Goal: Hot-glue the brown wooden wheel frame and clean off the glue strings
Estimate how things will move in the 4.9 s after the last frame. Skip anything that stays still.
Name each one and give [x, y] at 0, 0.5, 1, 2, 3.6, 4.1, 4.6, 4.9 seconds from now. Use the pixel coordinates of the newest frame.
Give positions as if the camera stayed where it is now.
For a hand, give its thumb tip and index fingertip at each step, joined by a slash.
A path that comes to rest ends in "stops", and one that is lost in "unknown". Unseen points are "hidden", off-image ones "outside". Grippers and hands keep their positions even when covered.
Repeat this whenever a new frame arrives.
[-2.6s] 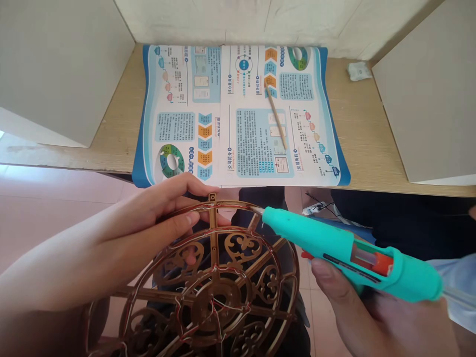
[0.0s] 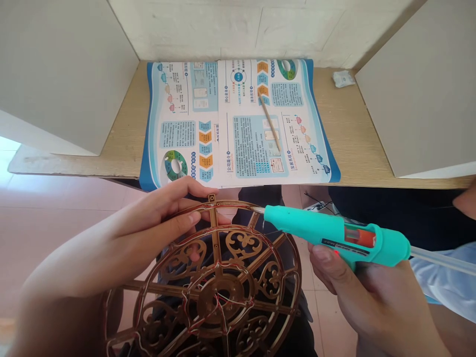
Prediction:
brown ornate wheel frame: [219, 297] [220, 296] [220, 296] [221, 296] [211, 289] [208, 294] stops
turquoise hot glue gun: hidden [340, 249] [344, 243] [333, 243] hidden [320, 246] [328, 243] [332, 245]
left hand: [207, 210]/[217, 200] [207, 211]/[216, 200] [209, 214]/[219, 193] [211, 211]/[220, 194] [196, 204]/[200, 195] [188, 203]/[193, 197] [185, 206]/[186, 198] [183, 212]/[184, 195]

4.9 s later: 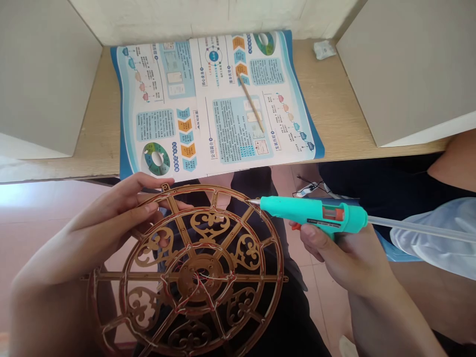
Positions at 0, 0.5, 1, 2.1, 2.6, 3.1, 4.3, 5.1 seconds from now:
brown ornate wheel frame: [199, 277] [196, 279] [190, 269] [189, 273] stops
turquoise hot glue gun: [314, 215] [316, 216] [306, 223] hidden [296, 252] [296, 253] [306, 254] [322, 247]
left hand: [162, 201]/[165, 186] [161, 201]/[163, 185] [158, 200]/[158, 190] [158, 202]/[159, 189] [165, 208]/[160, 189] [159, 202]/[158, 188] [158, 202]/[158, 188] [158, 201]/[156, 192]
right hand: [296, 223]/[294, 230] [297, 223]/[300, 240] [295, 228]/[307, 247] unknown

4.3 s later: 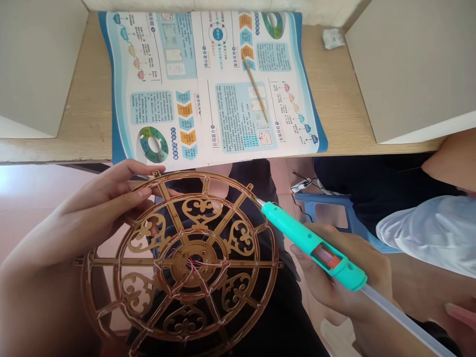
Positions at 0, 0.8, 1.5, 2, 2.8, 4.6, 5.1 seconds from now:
turquoise hot glue gun: [312, 245] [329, 238] [314, 245] [323, 247] [324, 238] [326, 246] [324, 245]
right hand: [295, 239]/[295, 240] [305, 238]/[314, 254] [297, 243]/[302, 252] [301, 243]/[306, 251] [301, 239]/[314, 260] [304, 244]/[323, 268] [305, 247]/[323, 269]

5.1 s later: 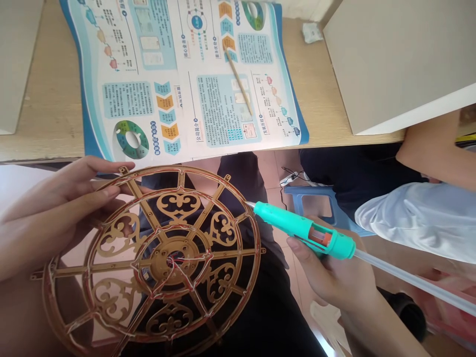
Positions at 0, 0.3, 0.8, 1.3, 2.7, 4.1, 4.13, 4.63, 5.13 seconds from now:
turquoise hot glue gun: [304, 230] [304, 231] [309, 224] [291, 224] [286, 231] [292, 229] [292, 229] [290, 231] [369, 147]
right hand: [287, 233]/[304, 253] [287, 232]/[302, 252] [288, 230]/[288, 240] [274, 233]/[287, 246] [277, 238]/[291, 255] [281, 236]/[298, 253] [282, 236]/[298, 253] [280, 238]/[295, 254] [355, 151]/[328, 164]

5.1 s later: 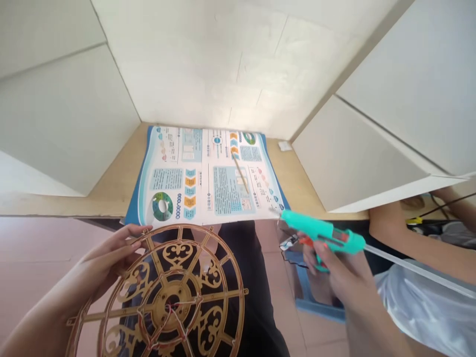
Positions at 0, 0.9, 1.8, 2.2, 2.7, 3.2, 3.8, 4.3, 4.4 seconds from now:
brown ornate wheel frame: [171, 302] [165, 279] [165, 294] [161, 300] [156, 292] [169, 293] stops
turquoise hot glue gun: [321, 232] [281, 179] stops
thin wooden stick: [241, 176] [240, 173] [263, 260] [261, 257] [260, 253] [263, 238] [263, 245] [269, 261] [269, 262]
left hand: [149, 244]/[148, 232] [120, 248]/[114, 231] [119, 273]/[113, 251] [114, 276]/[108, 258] [110, 267]/[103, 262] [127, 256]/[116, 251] [126, 260]/[112, 253] [128, 264]/[115, 254] [128, 263]/[115, 255]
right hand: [306, 237]/[297, 242] [243, 180]/[243, 183] [263, 279]/[255, 264] [243, 277]/[243, 268] [236, 269]/[238, 258] [232, 252]/[233, 246] [228, 243]/[218, 245] [226, 247]/[215, 248] [226, 248]/[215, 249]

